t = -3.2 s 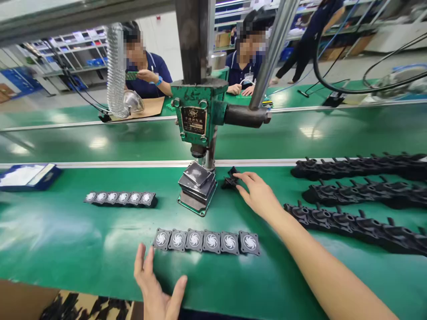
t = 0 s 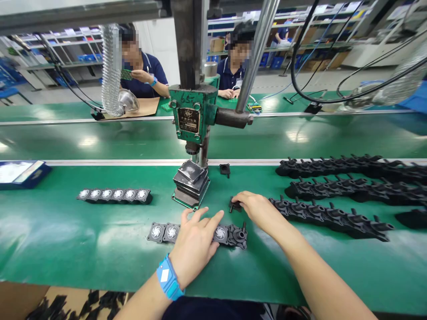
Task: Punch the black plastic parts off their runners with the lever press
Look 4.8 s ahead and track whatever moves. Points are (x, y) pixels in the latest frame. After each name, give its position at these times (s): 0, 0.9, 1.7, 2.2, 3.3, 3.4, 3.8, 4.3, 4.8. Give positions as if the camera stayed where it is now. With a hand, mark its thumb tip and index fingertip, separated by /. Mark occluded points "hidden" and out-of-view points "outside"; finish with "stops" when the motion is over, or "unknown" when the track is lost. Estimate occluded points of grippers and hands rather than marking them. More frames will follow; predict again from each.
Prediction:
black plastic cover with spout: (236, 206) (219, 231) (218, 232) hidden (221, 232) (221, 232) (221, 232) (221, 232) hidden
black plastic cover with spout: (225, 169) (225, 169) (225, 169) (225, 169) (225, 169) (227, 171) (235, 178) (235, 191) (197, 234)
left hand: (213, 239)/(223, 212) (210, 237)/(215, 195) (215, 240)/(214, 195) (222, 242)/(216, 230) (205, 252)/(198, 214) (194, 249)/(186, 214) (196, 251)/(194, 217) (200, 244)/(205, 209) (198, 242)/(199, 198)
right hand: (243, 201)/(232, 202) (218, 227)/(223, 231) (219, 225)/(221, 231) unknown

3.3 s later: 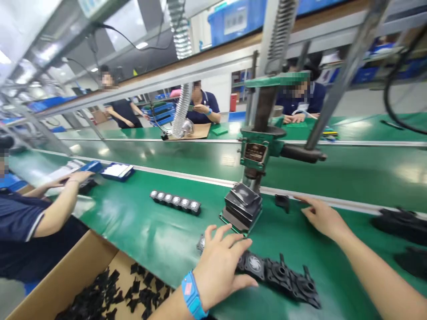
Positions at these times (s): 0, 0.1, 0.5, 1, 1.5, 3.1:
black plastic cover with spout: (282, 202) (285, 204) (295, 214) (296, 229) (249, 261) (252, 265)
left hand: (257, 285)/(250, 240) (244, 277)/(237, 236) (245, 281)/(245, 242) (250, 276)/(258, 238) (247, 273)/(253, 223) (251, 280)/(258, 243)

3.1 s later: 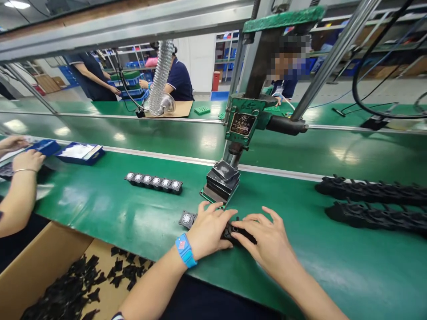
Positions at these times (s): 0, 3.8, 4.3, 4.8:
handful of black plastic covers: hidden (110, 289) (143, 261) (276, 190)
left hand: (230, 243)/(237, 212) (107, 265)/(115, 264) unknown

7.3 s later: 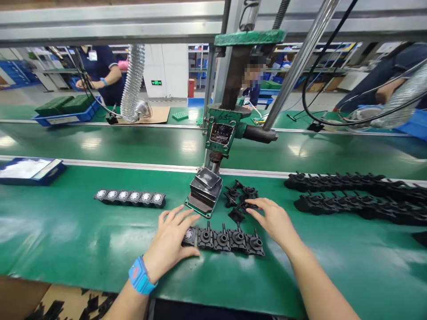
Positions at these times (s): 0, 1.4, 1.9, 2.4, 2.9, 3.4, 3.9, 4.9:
black plastic cover with spout: (248, 205) (189, 233) (187, 233) (190, 233) (189, 233) (193, 235) stops
black plastic cover with spout: hidden hidden hidden hidden hidden (256, 203) (179, 235) (162, 230)
left hand: (196, 249)/(199, 217) (187, 249)/(187, 209) (188, 249)/(190, 219) (190, 248)/(191, 226) (191, 247)/(190, 231) (181, 247)/(180, 213) (179, 246)/(176, 209) (178, 246)/(174, 209)
right hand: (249, 203)/(248, 202) (187, 229)/(182, 217) (186, 233)/(185, 234) (187, 232)/(188, 237) (186, 238)/(188, 238) (258, 198)/(257, 198) (189, 243)/(183, 238) (168, 231)/(162, 232)

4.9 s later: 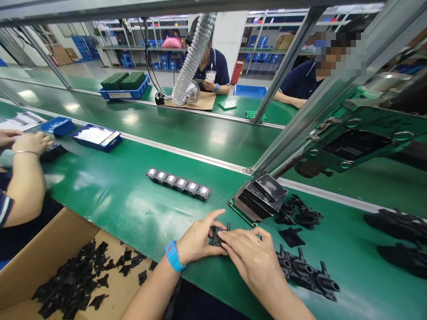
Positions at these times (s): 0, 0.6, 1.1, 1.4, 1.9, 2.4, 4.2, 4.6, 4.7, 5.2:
black square base with white disc: (218, 239) (217, 240) (227, 250) (301, 208) (329, 194) hidden (274, 300) stops
black square base with white disc: (236, 246) (236, 246) (236, 246) (236, 246) (236, 246) (236, 246) (296, 192) (307, 192) (295, 196) (223, 235)
black plastic cover with spout: (239, 244) (239, 244) (239, 244) (239, 244) (239, 244) (239, 244) (239, 244) (239, 244) (260, 176) (212, 219)
black plastic cover with spout: (220, 234) (219, 235) (234, 249) (296, 197) (321, 183) hidden hidden hidden (229, 249) (229, 249)
left hand: (225, 251)/(224, 210) (226, 253)/(225, 213) (222, 249)/(223, 232) (276, 209)/(271, 187) (298, 194)/(292, 168) unknown
right hand: (229, 238)/(219, 235) (231, 238)/(220, 236) (242, 254)/(240, 246) unknown

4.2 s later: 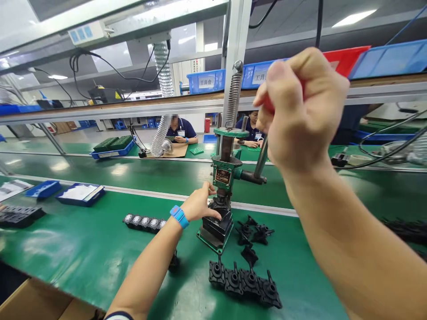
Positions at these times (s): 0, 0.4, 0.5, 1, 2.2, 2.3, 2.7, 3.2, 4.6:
black square base with white disc: (219, 209) (219, 207) (210, 210) (180, 259) (180, 262) (180, 262) (180, 262) (180, 262) hidden
black square base with white disc: (217, 277) (217, 277) (217, 277) (217, 277) hidden hidden (202, 258) (195, 262) (195, 262)
black square base with white disc: (233, 284) (233, 284) (233, 284) (233, 284) (233, 284) (233, 284) (233, 284) (233, 284) (220, 208)
black plastic cover with spout: (233, 277) (233, 277) (233, 277) (233, 277) (233, 277) (233, 277) (233, 277) (233, 277) (219, 204)
black plastic cover with spout: (217, 270) (217, 270) (217, 270) (217, 270) hidden hidden (202, 252) (195, 255) (195, 255)
black plastic cover with spout: (175, 260) (175, 260) (210, 205) (180, 253) (182, 257) stops
press lever with red knob: (265, 147) (274, 150) (263, 155) (263, 144) (264, 194) (274, 141) (265, 137) (265, 136) (275, 166)
left hand: (221, 217)/(213, 193) (221, 211)/(216, 191) (210, 218)/(206, 198) (185, 269)/(187, 243) unknown
right hand: (270, 74)/(268, 104) (244, 122)/(249, 152) (268, 61)/(269, 97) (275, 54)/(277, 81) (225, 186)/(238, 212) (244, 117)/(255, 146) (270, 50)/(278, 71) (271, 52)/(278, 71) (240, 138)/(247, 167)

